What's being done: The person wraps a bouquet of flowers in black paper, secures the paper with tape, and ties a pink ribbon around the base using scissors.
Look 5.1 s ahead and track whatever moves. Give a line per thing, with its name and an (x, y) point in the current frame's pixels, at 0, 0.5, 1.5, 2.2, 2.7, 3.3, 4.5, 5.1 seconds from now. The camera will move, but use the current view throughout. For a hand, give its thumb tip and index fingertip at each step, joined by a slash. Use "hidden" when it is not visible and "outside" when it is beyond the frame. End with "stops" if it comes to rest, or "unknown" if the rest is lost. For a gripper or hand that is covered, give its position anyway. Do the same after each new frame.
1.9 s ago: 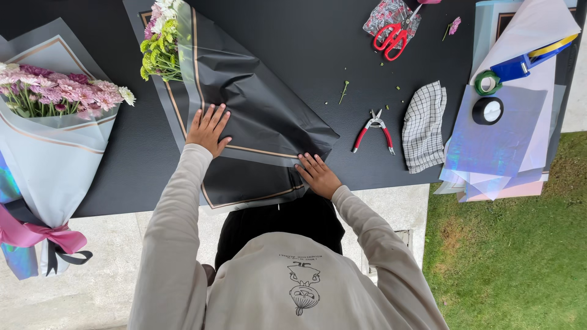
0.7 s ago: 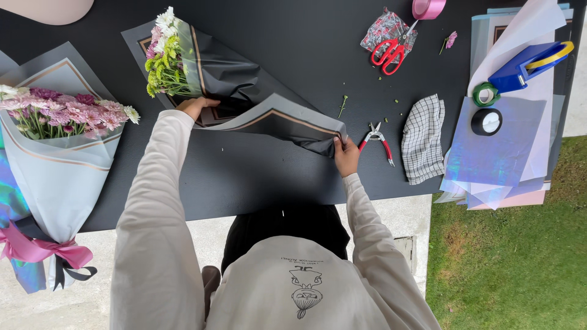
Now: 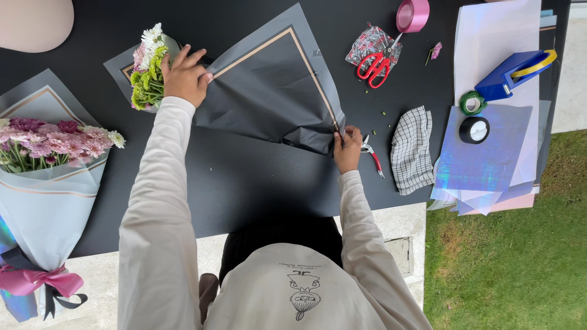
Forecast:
flower bouquet in black wrapping paper: (234, 103) (239, 99) (225, 126) (241, 147) (234, 156) (222, 126) (206, 150) (221, 137)
left hand: (210, 73)/(206, 78) (208, 62)/(202, 64) (254, 161)/(263, 157) (250, 174)/(266, 162) (286, 207)/(277, 197) (259, 210)/(254, 197) (260, 220)/(256, 208) (258, 205)/(264, 199)
right hand: (337, 132)/(339, 131) (337, 131)/(337, 138) (314, 187)/(309, 190) (323, 193)/(320, 201) (289, 183)/(308, 158) (257, 85)/(254, 86) (150, 100)/(138, 79) (283, 174)/(282, 177)

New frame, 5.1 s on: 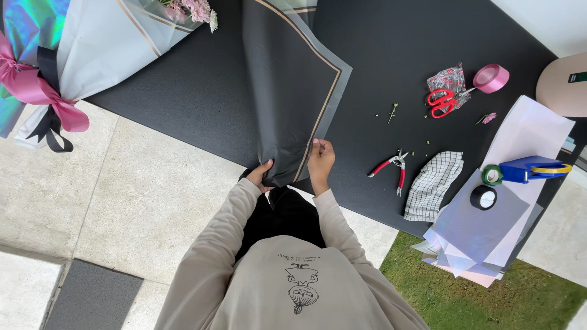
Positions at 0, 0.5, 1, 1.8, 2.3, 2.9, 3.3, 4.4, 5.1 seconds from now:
flower bouquet in black wrapping paper: (283, 78) (292, 88) (299, 80) (296, 93) (288, 96) (289, 92) (280, 68) (272, 69) (273, 75)
left hand: (276, 158)/(277, 159) (284, 151)/(288, 153) (293, 155)/(306, 157) (284, 142)/(290, 150) (304, 65)/(297, 64) (303, 42)/(300, 40) (302, 138)/(299, 136) (270, 133)/(277, 131) (260, 130)/(275, 128)
right hand: (318, 140)/(315, 143) (329, 167)/(333, 156) (304, 178)/(316, 161) (320, 187)/(330, 162) (328, 176)/(333, 152) (320, 172)/(330, 151) (302, 172)/(314, 155) (308, 105)/(306, 108) (309, 114)/(314, 115)

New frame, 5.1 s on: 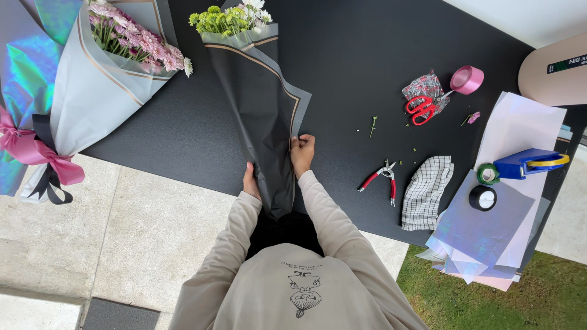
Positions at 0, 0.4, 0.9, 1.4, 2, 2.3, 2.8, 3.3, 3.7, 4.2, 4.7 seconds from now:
flower bouquet in black wrapping paper: (257, 105) (254, 107) (260, 103) (267, 101) (279, 106) (277, 98) (279, 97) (278, 100) (284, 103) (299, 125) (315, 148)
left hand: (249, 159)/(265, 154) (241, 156)/(271, 149) (260, 152)/(276, 157) (265, 134)/(278, 134) (259, 98)/(264, 94) (248, 96)/(251, 88) (247, 72)/(240, 57) (237, 63)/(235, 62) (270, 89)/(258, 79) (294, 107)/(276, 106) (302, 228)/(278, 202)
right hand: (297, 137)/(301, 137) (283, 132)/(280, 128) (261, 175)/(278, 149) (278, 178)/(288, 151) (306, 186)/(316, 164) (307, 187)/(318, 169) (317, 184)/(327, 170) (317, 189)/(320, 184) (316, 190)/(321, 187) (297, 215)/(306, 212) (280, 222)/(287, 219)

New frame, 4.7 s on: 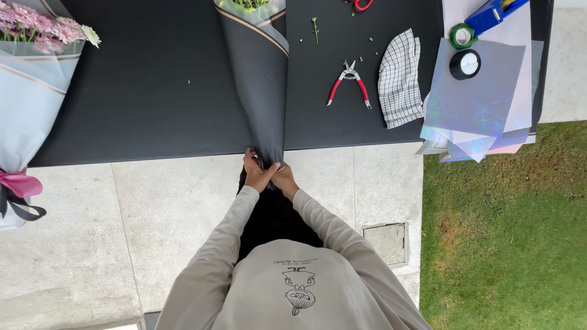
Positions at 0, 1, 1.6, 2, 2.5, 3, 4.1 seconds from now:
left hand: (279, 162)/(248, 148) (262, 159)/(242, 155) (323, 120)/(325, 113) (383, 101)/(387, 96) (412, 60)/(417, 55) outside (494, 1)/outside
right hand: (259, 167)/(268, 165) (301, 167)/(304, 159) (384, 151)/(382, 147) (460, 127)/(458, 122) (465, 77)/(464, 70) (453, 27)/(457, 19) outside

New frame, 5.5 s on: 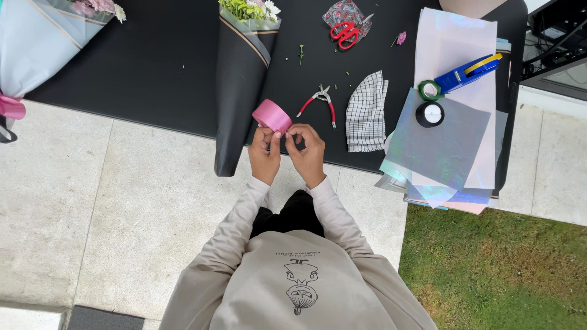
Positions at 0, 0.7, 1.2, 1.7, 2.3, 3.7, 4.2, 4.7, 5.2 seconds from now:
pink ribbon roll: (272, 116) (252, 128) (265, 126) (265, 124) (263, 146) (274, 139) (279, 164) (284, 136) (282, 114)
left hand: (277, 133)/(276, 133) (258, 147)/(257, 145) (269, 143)/(268, 143) (259, 133)/(261, 136) (258, 152)/(259, 155) (274, 148)/(275, 150) (271, 148)/(258, 142) (294, 146)/(294, 143) (294, 121)/(291, 123)
right hand: (289, 133)/(289, 135) (262, 141)/(265, 135) (274, 143)/(273, 142) (310, 138)/(308, 139) (320, 167)/(320, 169) (279, 154)/(278, 152) (288, 160)/(291, 151) (316, 134)/(313, 136) (310, 98)/(304, 98)

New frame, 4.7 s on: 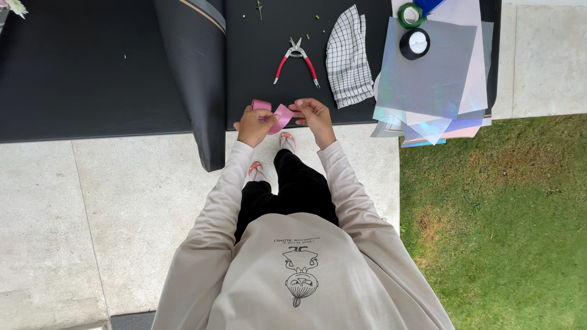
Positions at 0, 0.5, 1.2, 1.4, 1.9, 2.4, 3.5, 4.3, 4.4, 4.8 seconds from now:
pink ribbon roll: (263, 110) (254, 83) (259, 53) (256, 51) (254, 49) (253, 47) (245, 78) (238, 44) (240, 41) (257, 47)
red-handled scissors: outside outside outside outside outside outside outside outside outside (317, 70)
left hand: (278, 120)/(277, 116) (271, 92)/(267, 94) (279, 71)/(279, 73) (277, 68)/(277, 70) (273, 67)/(274, 70) (274, 64)/(275, 65) (263, 85)/(261, 87) (255, 54)/(254, 56) (258, 53)/(257, 55) (271, 61)/(271, 60)
right hand: (298, 101)/(295, 103) (282, 61)/(274, 62) (282, 62)/(282, 57) (282, 61)/(280, 57) (283, 58)/(280, 59) (292, 39)/(288, 25) (316, 31)/(313, 29) outside outside (326, 78)/(311, 96)

